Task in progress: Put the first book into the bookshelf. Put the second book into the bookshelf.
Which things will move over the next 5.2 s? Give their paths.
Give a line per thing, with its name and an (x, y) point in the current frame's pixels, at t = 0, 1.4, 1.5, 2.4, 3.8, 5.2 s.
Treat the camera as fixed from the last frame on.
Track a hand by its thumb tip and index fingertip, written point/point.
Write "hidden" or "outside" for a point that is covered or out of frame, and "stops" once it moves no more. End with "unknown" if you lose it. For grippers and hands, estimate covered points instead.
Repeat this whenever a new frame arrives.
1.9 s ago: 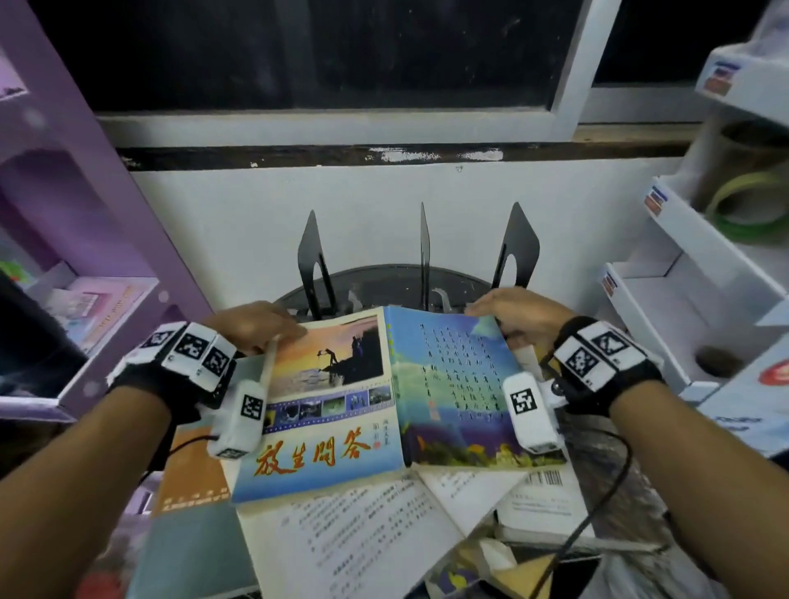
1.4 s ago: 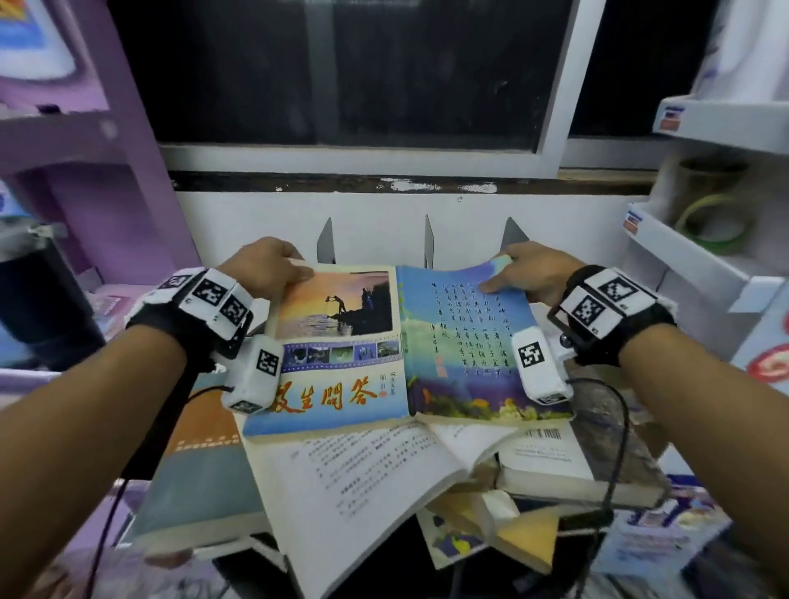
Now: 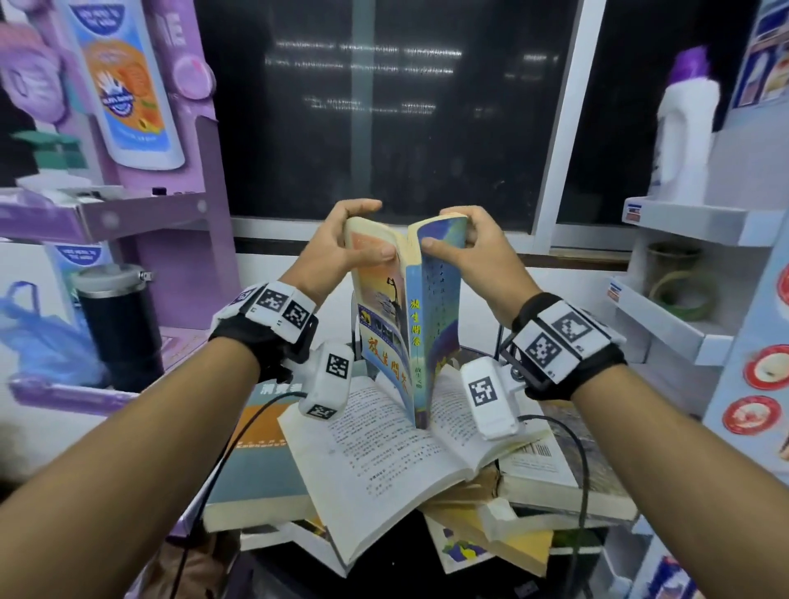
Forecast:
thin blue book with sunset cover: (411, 315) (384, 317) (387, 316) (392, 276) (348, 300) (363, 315)
left hand: (397, 250)/(382, 209) (372, 240)/(364, 227) (375, 239)/(368, 228) (358, 276)/(361, 275) (346, 298)/(358, 296) (347, 385)/(334, 385)
right hand: (421, 236)/(440, 216) (396, 282)/(387, 230) (400, 277)/(389, 229) (411, 249)/(406, 227) (339, 289)/(355, 292) (461, 384)/(475, 375)

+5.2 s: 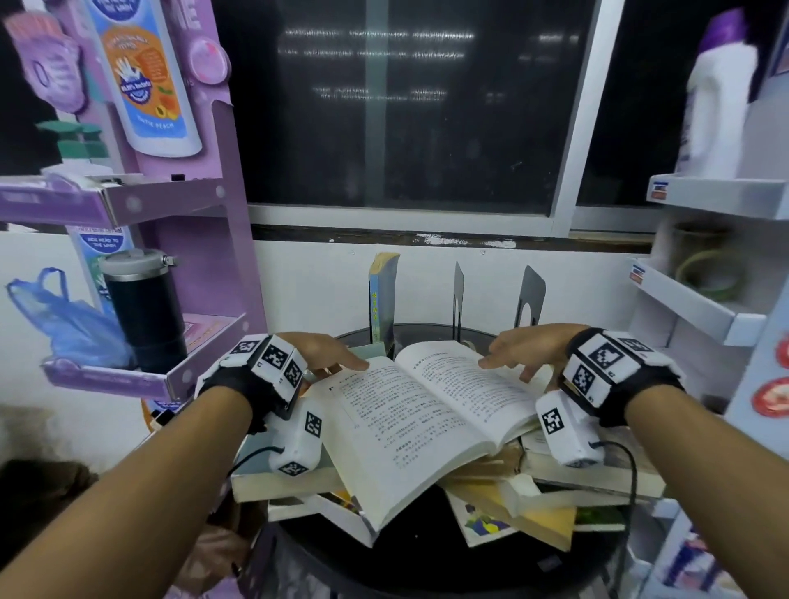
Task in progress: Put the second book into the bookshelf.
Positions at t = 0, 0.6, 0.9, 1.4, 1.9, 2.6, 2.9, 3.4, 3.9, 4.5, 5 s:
cream paperback book: (425, 414) (431, 395) (434, 350) (429, 312) (412, 321) (392, 317) (406, 300) (416, 306) (411, 304) (433, 278) (404, 292)
left hand: (368, 364)/(354, 365) (382, 329)/(371, 324) (399, 282)/(391, 270) (393, 261)/(383, 244) (392, 251)/(395, 255) (375, 253)/(377, 247) (370, 230)/(372, 229) (383, 228)/(383, 232) (382, 226)/(387, 226) (382, 251)/(384, 246) (376, 264)/(377, 258)
right hand: (483, 362)/(496, 355) (486, 356)/(497, 357) (488, 321)/(501, 336) (495, 286)/(497, 265) (429, 290)/(438, 253) (393, 294)/(417, 249) (411, 255)/(447, 205) (422, 261)/(456, 233) (425, 258)/(416, 241) (442, 237)/(443, 232) (405, 258)/(406, 249)

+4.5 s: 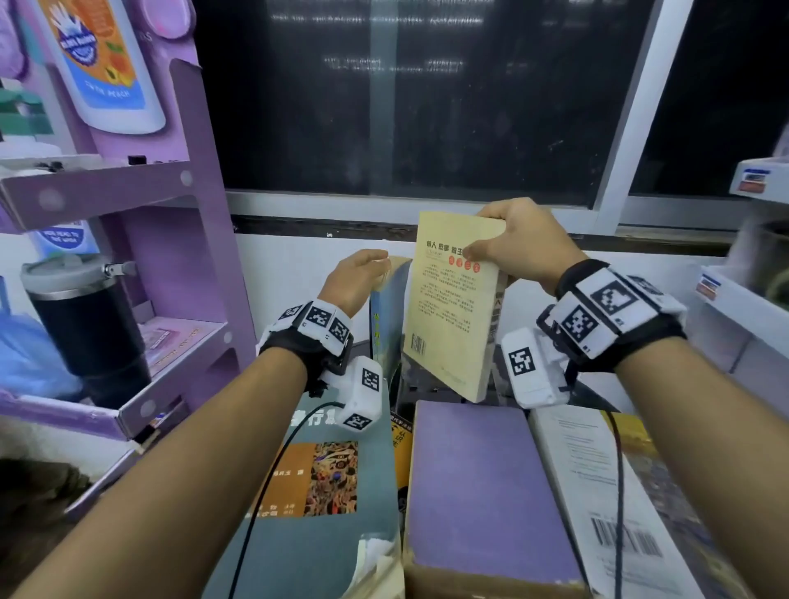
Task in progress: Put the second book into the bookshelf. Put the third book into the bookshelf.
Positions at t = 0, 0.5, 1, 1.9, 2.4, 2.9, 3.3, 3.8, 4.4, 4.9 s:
cream paperback book: (454, 304) (400, 302) (379, 317) (368, 321) (355, 331) (320, 394) stops
thick teal and orange book: (318, 494) (318, 494) (318, 494) (318, 494) (318, 494) (318, 494) (319, 474) (323, 473) (312, 437) (295, 389)
left hand: (387, 260)/(390, 252) (379, 275)/(380, 266) (382, 273)/(381, 265) (383, 276)/(382, 267) (369, 282)/(370, 279) (306, 337)/(307, 332) (265, 408)/(255, 403) (267, 445)/(254, 416) (249, 397)/(237, 339) (220, 358)/(215, 306)
right hand: (467, 248)/(469, 240) (417, 269)/(418, 256) (391, 290)/(397, 286) (370, 322)/(389, 287) (369, 326)/(387, 295) (352, 356)/(387, 354) (329, 402)/(378, 384) (333, 420)/(379, 400) (355, 411)/(376, 386) (345, 335)/(369, 287)

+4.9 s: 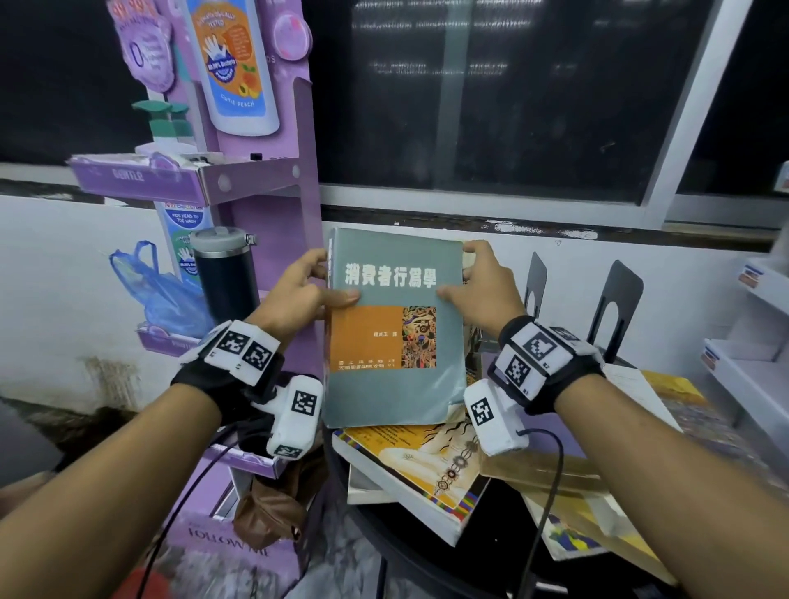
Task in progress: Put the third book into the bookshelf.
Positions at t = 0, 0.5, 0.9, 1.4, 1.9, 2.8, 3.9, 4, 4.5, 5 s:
thick teal and orange book: (394, 329) (400, 338) (405, 338) (409, 348) (426, 365) (410, 358) (445, 319) (456, 314) (533, 259) (536, 275)
left hand: (355, 295)/(348, 260) (373, 277)/(350, 255) (387, 285)/(372, 263) (369, 263)/(396, 265) (406, 276)/(412, 258) (394, 276)/(393, 238) (438, 226)/(424, 184) (444, 209)/(429, 172) (434, 237)/(436, 231) (464, 254)/(453, 245)
right hand: (439, 286)/(456, 252) (444, 286)/(466, 254) (441, 282)/(457, 241) (393, 309)/(424, 249) (420, 334)/(426, 251) (421, 331)/(410, 249) (462, 253)/(465, 227) (477, 241)/(482, 215) (561, 179)/(571, 174) (555, 205)/(570, 195)

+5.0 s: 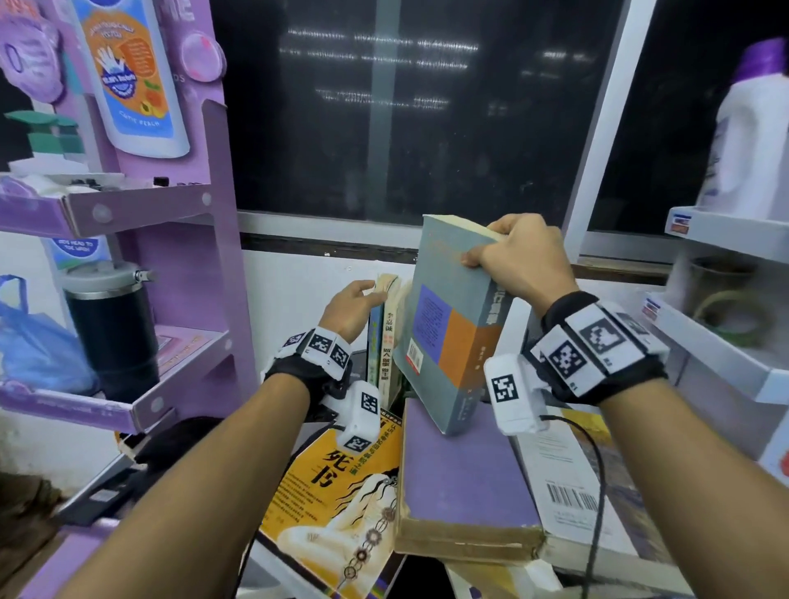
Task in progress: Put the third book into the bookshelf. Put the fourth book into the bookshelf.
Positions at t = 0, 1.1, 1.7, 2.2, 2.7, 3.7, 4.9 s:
thick teal and orange book: (451, 321) (397, 312) (394, 317) (387, 319) (384, 323) (413, 347) (413, 347)
left hand: (385, 294)/(376, 283) (386, 297)/(378, 279) (384, 298)/(379, 281) (381, 297)/(376, 280) (380, 296)/(374, 281) (382, 304)/(365, 293) (445, 421)/(414, 416)
right hand: (467, 250)/(482, 239) (404, 287)/(413, 279) (390, 321)/(411, 281) (381, 338)/(407, 280) (380, 335)/(407, 280) (409, 337)/(434, 299) (456, 421)/(484, 397)

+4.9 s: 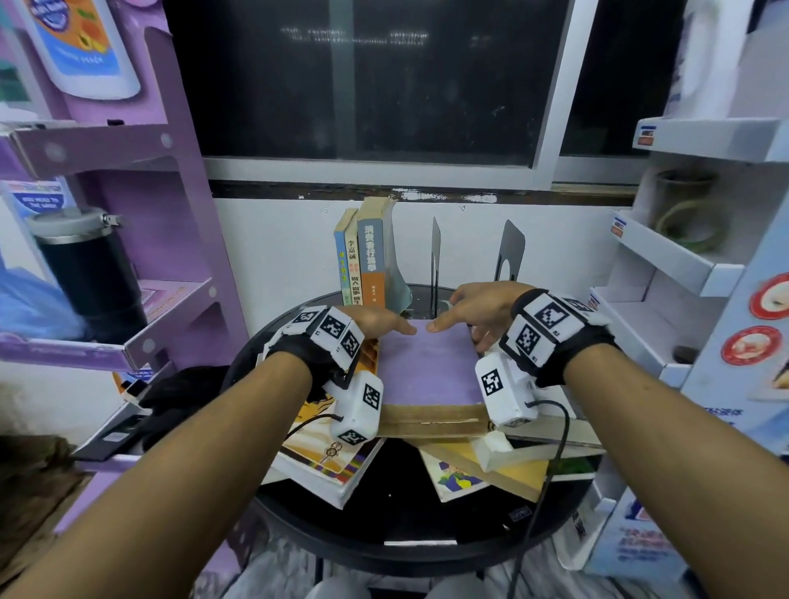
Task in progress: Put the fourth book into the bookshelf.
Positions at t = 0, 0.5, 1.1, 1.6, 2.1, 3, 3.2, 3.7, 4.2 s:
thick purple book: (429, 373) (424, 370) (415, 349) (378, 317) (390, 327) (367, 333) (364, 333) (393, 317) (417, 288)
left hand: (416, 333)/(390, 334) (418, 355)/(395, 345) (392, 333)/(370, 294) (360, 312)/(334, 240) (369, 278)/(350, 232) (339, 263)/(346, 241) (335, 262)/(343, 238) (338, 242)/(339, 221) (369, 208)/(355, 200)
right hand: (424, 329)/(453, 312) (427, 347)/(456, 330) (432, 342)/(457, 303) (399, 293)/(445, 241) (385, 293)/(435, 258) (368, 297)/(383, 267) (366, 293)/(377, 264) (393, 271)/(407, 257) (416, 248)/(432, 241)

